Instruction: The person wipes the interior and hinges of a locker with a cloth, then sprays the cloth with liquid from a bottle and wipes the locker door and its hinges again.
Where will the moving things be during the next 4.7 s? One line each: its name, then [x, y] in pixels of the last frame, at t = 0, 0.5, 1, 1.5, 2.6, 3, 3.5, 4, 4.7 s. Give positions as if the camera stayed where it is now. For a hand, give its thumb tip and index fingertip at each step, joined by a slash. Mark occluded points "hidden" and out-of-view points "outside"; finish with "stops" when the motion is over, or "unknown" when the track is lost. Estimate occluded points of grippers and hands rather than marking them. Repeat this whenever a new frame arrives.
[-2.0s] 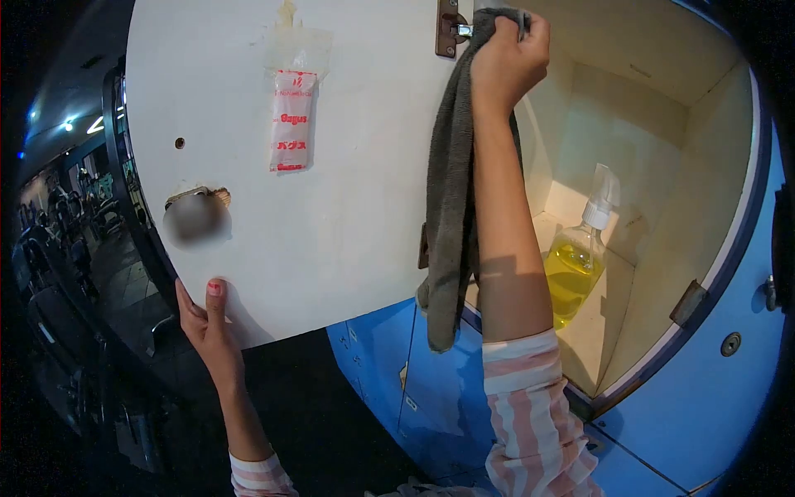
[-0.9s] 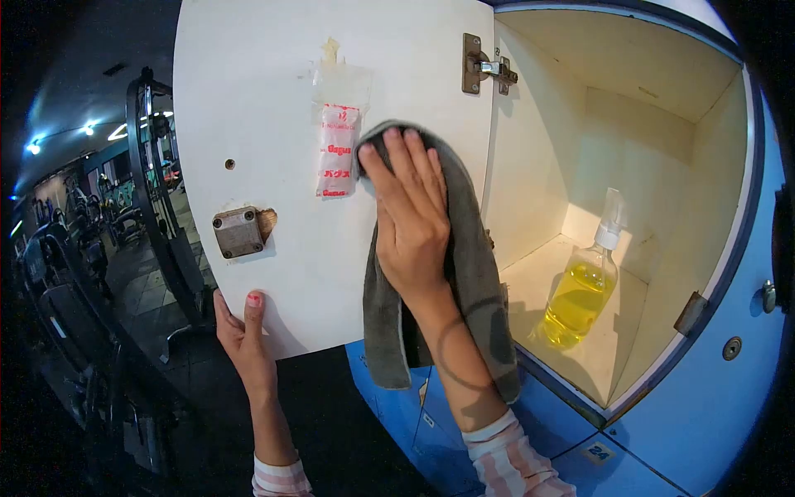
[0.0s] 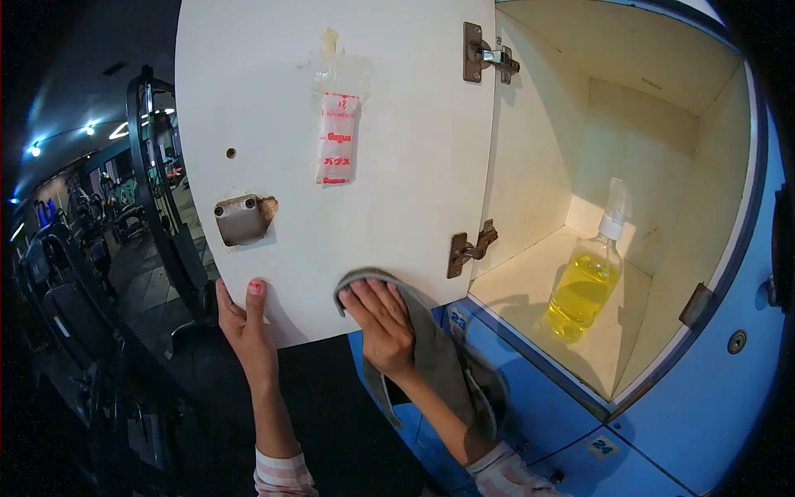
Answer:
gray cleaning cloth: [431, 348] [407, 349] [486, 228] [498, 238] [501, 248] [492, 248] [438, 287] [453, 324] [470, 284]
right hand: [366, 309]/[347, 291] [452, 293]/[456, 257] [431, 89]/[431, 66] [457, 133]/[479, 98] [486, 137]/[493, 98] [468, 164]/[473, 125] [382, 246]/[381, 210] [391, 300]/[402, 269] [410, 256]/[442, 214]

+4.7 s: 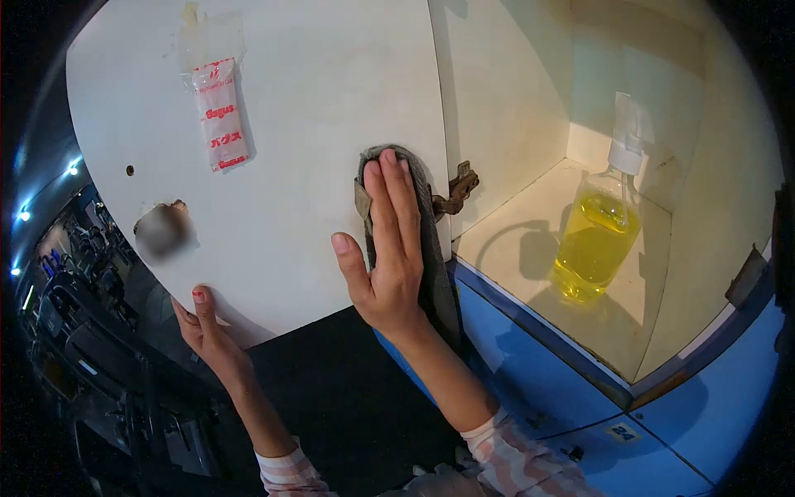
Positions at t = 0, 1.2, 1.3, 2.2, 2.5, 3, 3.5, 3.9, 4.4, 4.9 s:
gray cleaning cloth: [432, 255] [435, 238] [434, 245] [353, 281] [385, 199] [341, 280] [291, 265] [283, 281] [278, 309] [270, 304]
left hand: [194, 288]/[192, 273] [194, 291]/[191, 273] [195, 290]/[191, 274] [196, 291]/[193, 275] [190, 293]/[195, 278] [190, 292]/[195, 278] [190, 288]/[197, 274] [184, 291]/[198, 279] [156, 322]/[190, 269] [152, 338]/[189, 275]
right hand: [346, 231]/[380, 168] [341, 215]/[370, 152] [347, 224]/[369, 166] [392, 57]/[376, 19] [283, 59]/[254, 24] [286, 222]/[256, 189] [228, 231]/[191, 206] [223, 246]/[203, 242] [219, 290]/[204, 286] [203, 318]/[198, 309]

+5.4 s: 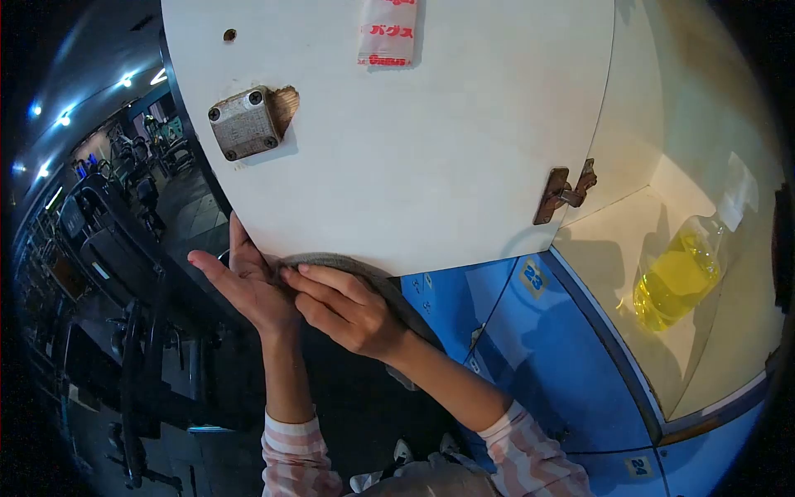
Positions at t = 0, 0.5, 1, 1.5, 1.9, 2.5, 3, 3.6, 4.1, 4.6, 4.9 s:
gray cleaning cloth: [385, 292] [424, 343] [460, 273] [369, 275] [365, 353] [430, 422] [409, 439] [587, 269] [563, 229] [576, 266] [571, 221]
left hand: [188, 260]/[258, 192] [244, 227]/[258, 202] [240, 232]/[252, 205] [239, 231]/[252, 208] [236, 237]/[253, 210] [444, 430]/[415, 383] [377, 402]/[381, 403] [344, 386]/[358, 380] [249, 335]/[255, 310] [245, 271]/[256, 234] [260, 253]/[276, 233]
right hand: [306, 304]/[310, 303] [455, 313]/[459, 323] [471, 259]/[464, 264] [339, 294]/[344, 297] [343, 352]/[340, 352] [445, 402]/[448, 407] [432, 461]/[431, 435] [580, 259]/[594, 234] [545, 221]/[570, 208] [624, 220]/[629, 211] [567, 207]/[574, 199]

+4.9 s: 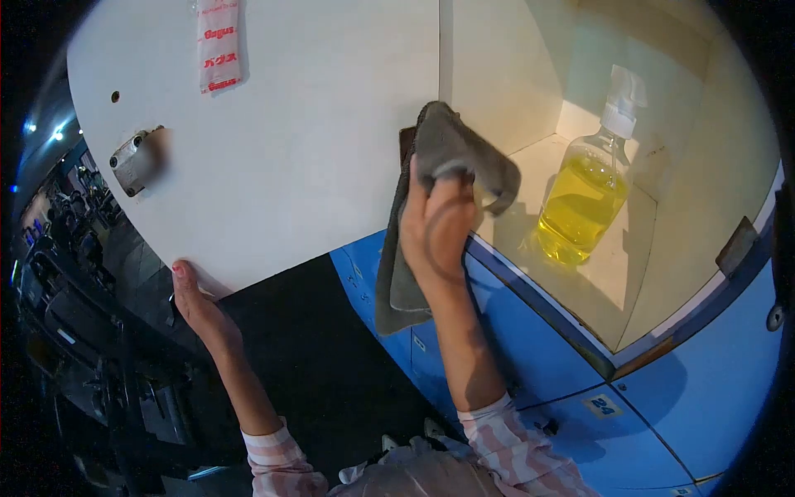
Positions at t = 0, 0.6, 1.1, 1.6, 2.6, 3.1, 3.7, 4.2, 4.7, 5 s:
gray cleaning cloth: [435, 174] [413, 177] [418, 186] [408, 258] [434, 246] [442, 238] [439, 216] [438, 228] [414, 218] [407, 234]
right hand: [425, 161]/[436, 153] [422, 162]/[428, 142] [400, 187]/[396, 165] [397, 255]/[405, 233] [395, 248]/[414, 214] [402, 234]/[419, 214] [382, 220]/[409, 213] [399, 248]/[412, 216] [394, 240]/[394, 231] [384, 246]/[384, 227]

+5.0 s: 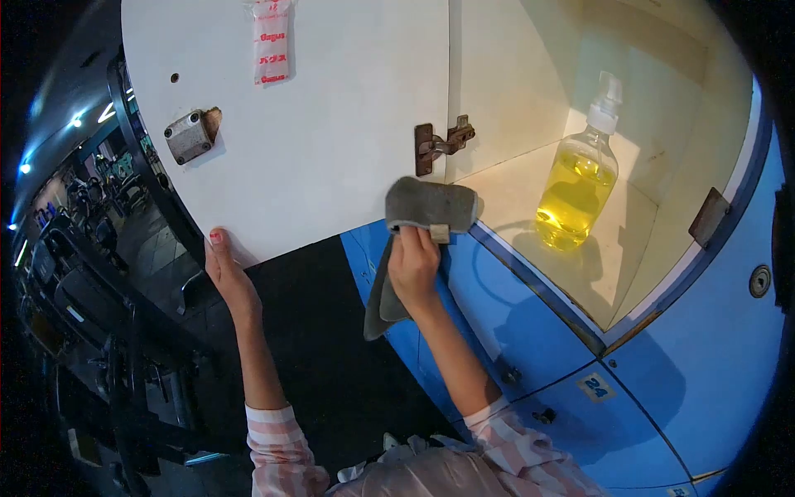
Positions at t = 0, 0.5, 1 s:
gray cleaning cloth: [420, 217] [441, 164] [431, 191]
right hand: [400, 227]/[401, 210] [432, 169]/[440, 150] [443, 163]/[452, 149]

